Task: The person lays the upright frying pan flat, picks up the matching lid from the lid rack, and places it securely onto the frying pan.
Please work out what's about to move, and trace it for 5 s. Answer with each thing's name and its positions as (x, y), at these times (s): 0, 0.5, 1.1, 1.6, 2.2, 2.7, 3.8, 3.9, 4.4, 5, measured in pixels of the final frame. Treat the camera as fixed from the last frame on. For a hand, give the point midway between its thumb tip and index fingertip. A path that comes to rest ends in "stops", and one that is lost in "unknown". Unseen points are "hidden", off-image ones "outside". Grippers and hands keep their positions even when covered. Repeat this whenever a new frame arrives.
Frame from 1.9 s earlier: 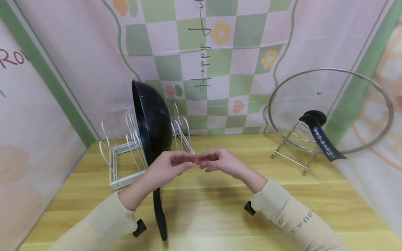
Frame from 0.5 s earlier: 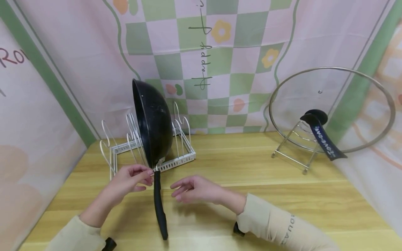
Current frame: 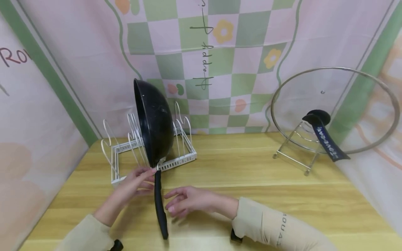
black frying pan: (156, 128) (156, 128) (156, 127) (156, 127) (154, 127) (153, 123) (151, 115) (150, 114) (150, 113) (146, 108)
left hand: (164, 171) (173, 175) (173, 184) (172, 185) (175, 184) (178, 182) (180, 179) (180, 179) (180, 177) (179, 175)
right hand: (176, 203) (169, 211) (163, 216) (164, 215) (168, 213) (173, 210) (177, 205) (177, 204) (177, 202) (175, 200)

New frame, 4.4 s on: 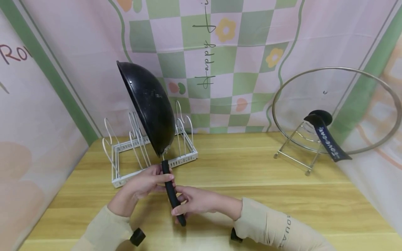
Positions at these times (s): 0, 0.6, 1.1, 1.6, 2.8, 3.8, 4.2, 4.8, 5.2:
black frying pan: (151, 112) (147, 107) (147, 100) (147, 94) (153, 87) (167, 80) (169, 78) (181, 76) (188, 75)
left hand: (182, 177) (181, 174) (182, 171) (183, 168) (189, 167) (197, 167) (200, 166) (209, 162) (212, 161)
right hand: (178, 202) (176, 199) (179, 195) (180, 192) (184, 199) (189, 201) (194, 198) (201, 197) (205, 196)

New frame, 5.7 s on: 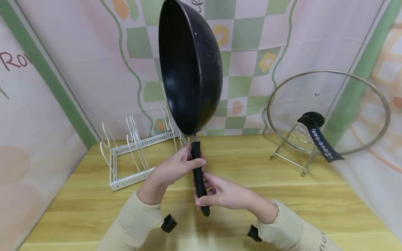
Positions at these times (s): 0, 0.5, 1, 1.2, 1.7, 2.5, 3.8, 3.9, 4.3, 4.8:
black frying pan: (190, 74) (198, 72) (208, 75) (212, 77) (226, 84) (235, 88) (237, 96) (237, 98) (234, 104) (234, 110)
left hand: (212, 159) (219, 156) (223, 156) (225, 158) (229, 163) (235, 164) (237, 163) (237, 164) (235, 168) (234, 172)
right hand: (203, 192) (210, 190) (212, 188) (214, 191) (214, 195) (217, 198) (218, 198) (217, 199) (217, 201) (218, 206)

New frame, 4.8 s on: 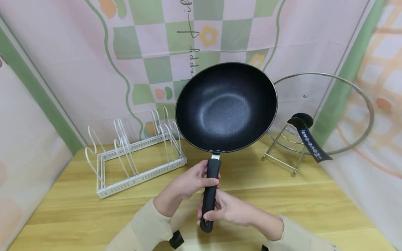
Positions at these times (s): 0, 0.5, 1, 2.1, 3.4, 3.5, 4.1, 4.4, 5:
black frying pan: (225, 112) (226, 116) (228, 121) (225, 133) (227, 142) (227, 143) (228, 147) (227, 150) (227, 152)
left hand: (226, 175) (228, 177) (229, 178) (226, 185) (228, 192) (228, 192) (229, 195) (229, 197) (229, 200)
right hand: (210, 211) (211, 213) (209, 213) (206, 217) (207, 222) (207, 222) (209, 224) (210, 226) (210, 229)

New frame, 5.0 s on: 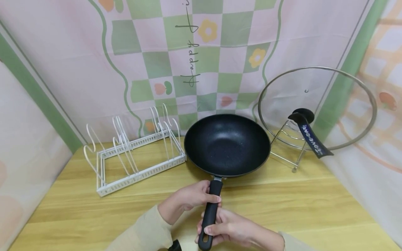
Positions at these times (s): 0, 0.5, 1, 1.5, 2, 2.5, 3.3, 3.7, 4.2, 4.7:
right hand: (210, 227) (210, 227) (210, 228) (210, 227) (211, 228) (209, 227) (215, 228) (216, 228) (221, 231) (227, 230)

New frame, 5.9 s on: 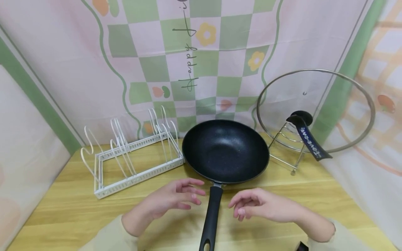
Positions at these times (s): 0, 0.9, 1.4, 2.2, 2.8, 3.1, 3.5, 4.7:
left hand: (208, 191) (218, 153) (235, 142) (261, 133) (260, 130) (267, 128) (273, 134) (286, 134)
right hand: (243, 209) (268, 168) (279, 157) (299, 134) (310, 121) stops

